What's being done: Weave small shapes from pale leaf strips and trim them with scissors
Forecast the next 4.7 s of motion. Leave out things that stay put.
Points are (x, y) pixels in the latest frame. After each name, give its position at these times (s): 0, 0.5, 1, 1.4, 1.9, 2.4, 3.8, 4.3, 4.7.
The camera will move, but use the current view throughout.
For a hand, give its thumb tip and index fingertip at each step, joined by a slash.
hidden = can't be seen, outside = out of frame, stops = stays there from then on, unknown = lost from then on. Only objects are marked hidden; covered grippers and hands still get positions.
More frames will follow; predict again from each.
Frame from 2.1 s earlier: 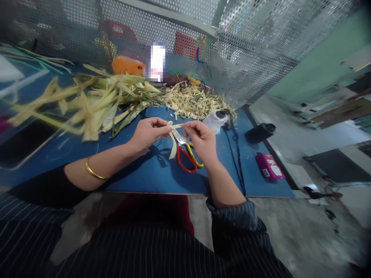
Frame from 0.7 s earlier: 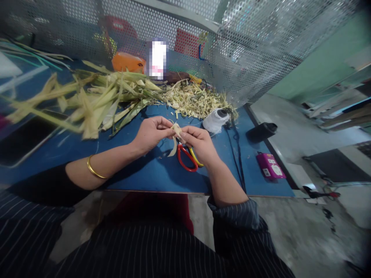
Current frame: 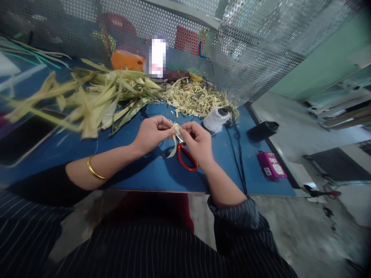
pale woven leaf strips: (176, 130) (177, 133) (180, 146) (179, 144) (179, 142) (175, 135) (172, 124) (174, 128) (179, 136)
left hand: (179, 132)/(173, 129) (178, 137)/(173, 133) (178, 150)/(176, 156) (182, 149)/(180, 151) (184, 145)/(180, 147) (180, 136)/(174, 141) (176, 124)/(174, 127) (180, 129)/(175, 133) (182, 136)/(174, 144)
right hand: (181, 130)/(180, 133) (183, 127)/(179, 131) (187, 122)/(186, 130) (188, 122)/(186, 129) (184, 127)/(183, 125) (183, 129)/(182, 130) (177, 130)/(178, 132) (180, 127)/(178, 136) (179, 126)/(182, 136)

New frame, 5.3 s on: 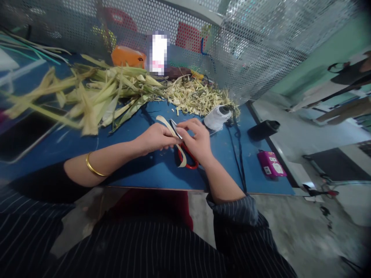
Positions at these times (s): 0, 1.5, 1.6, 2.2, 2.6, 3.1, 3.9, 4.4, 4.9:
pale woven leaf strips: (179, 140) (176, 128) (177, 128) (179, 135) (177, 129) (174, 123) (177, 126) (175, 127) (178, 129)
left hand: (181, 142)/(175, 147) (183, 132)/(176, 135) (182, 127)/(177, 132) (185, 135)/(181, 140) (181, 129)/(180, 130) (178, 126)/(176, 122) (180, 127)/(178, 124) (180, 127)/(174, 126) (180, 130)/(177, 135)
right hand: (178, 129)/(178, 131) (184, 129)/(184, 135) (185, 129)/(183, 134) (179, 128)/(183, 134) (190, 122)/(189, 127) (173, 132)/(175, 140) (182, 123)/(180, 132) (189, 120)/(192, 135) (183, 124)/(182, 132)

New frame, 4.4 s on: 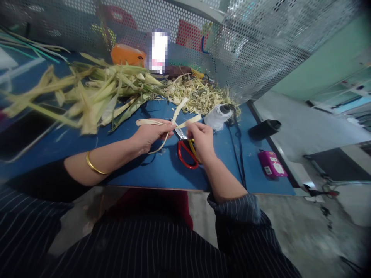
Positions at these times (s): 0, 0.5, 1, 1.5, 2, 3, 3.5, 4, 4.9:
pale woven leaf strips: (174, 126) (178, 128) (178, 138) (174, 139) (180, 139) (184, 123) (178, 129) (173, 124) (175, 127)
left hand: (180, 126)/(174, 125) (180, 130)/(177, 134) (182, 141)/(178, 143) (181, 144)/(174, 150) (185, 139)/(177, 148) (168, 115)/(170, 115) (178, 127)/(176, 133) (174, 126)/(177, 125) (178, 124)/(180, 125)
right hand: (189, 119)/(192, 134) (183, 124)/(182, 131) (184, 124)/(186, 136) (173, 131)/(174, 135) (187, 122)/(185, 125) (189, 123)/(188, 128) (184, 126)/(183, 133) (201, 117)/(201, 114) (179, 130)/(174, 133)

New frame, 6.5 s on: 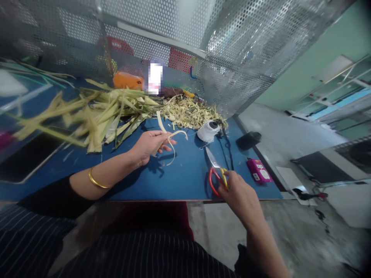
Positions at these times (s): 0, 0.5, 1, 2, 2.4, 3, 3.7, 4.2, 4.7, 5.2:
pale woven leaf strips: (169, 136) (169, 136) (155, 135) (155, 134) (157, 136) (162, 136) (152, 128) (162, 135) (165, 139) (163, 135)
red and yellow scissors: (216, 171) (215, 156) stops
left hand: (173, 135)/(173, 138) (174, 142)/(173, 149) (159, 130)/(160, 135) (162, 132)/(162, 134) (161, 132)/(163, 135) (162, 138)/(165, 138) (155, 128)/(155, 129) (163, 140)/(164, 142) (166, 144)/(167, 149) (165, 139)/(165, 146)
right hand: (222, 182)/(223, 174) (166, 125)/(171, 133) (158, 148)/(152, 146) (151, 150)/(149, 151) (166, 135)/(166, 139) (164, 136)/(165, 138) (161, 140)/(158, 132) (164, 137)/(161, 137) (167, 135)/(171, 141) (167, 133)/(168, 133)

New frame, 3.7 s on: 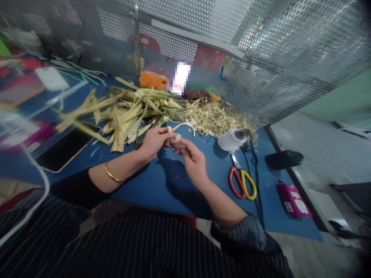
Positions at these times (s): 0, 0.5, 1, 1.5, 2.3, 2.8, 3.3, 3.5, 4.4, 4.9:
pale woven leaf strips: (174, 134) (183, 144) (186, 148) (184, 143) (185, 142) (184, 145) (183, 146) (185, 151) (185, 152) (183, 144)
left hand: (176, 134)/(177, 135) (184, 149)/(185, 151) (187, 154)/(188, 160) (186, 148)/(185, 155) (184, 144)/(183, 145) (184, 147)/(184, 147) (183, 151)/(184, 155) (183, 155)/(184, 160) (191, 157)/(182, 164) (187, 147)/(179, 153)
right hand: (182, 148)/(180, 139) (186, 146)/(182, 146) (188, 144)/(192, 150) (188, 141)/(189, 141) (192, 141)/(192, 146) (188, 147)/(189, 153) (184, 146)/(184, 146) (185, 146)/(186, 151) (192, 140)/(191, 144) (189, 142)/(189, 149)

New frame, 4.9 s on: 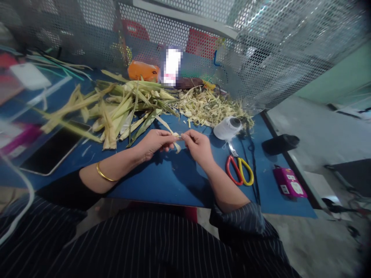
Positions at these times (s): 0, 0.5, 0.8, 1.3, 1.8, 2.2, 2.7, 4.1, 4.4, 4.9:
pale woven leaf strips: (177, 137) (172, 131) (177, 132) (175, 133) (174, 134) (173, 134) (178, 140) (174, 128) (177, 132) (175, 134)
left hand: (182, 139)/(174, 146) (177, 135)/(176, 136) (180, 136)/(181, 138) (178, 133)/(178, 135) (177, 131)/(175, 135) (175, 129)/(174, 132) (182, 137)/(176, 147) (179, 132)/(181, 132) (179, 135)/(183, 135) (178, 136)/(179, 136)
right hand: (183, 134)/(184, 141) (174, 146)/(167, 142) (173, 146)/(168, 145) (172, 154)/(165, 153) (176, 138)/(179, 144) (180, 138)/(184, 145) (181, 134)/(182, 139) (178, 140)/(177, 146) (171, 144)/(170, 149) (170, 148)/(175, 156)

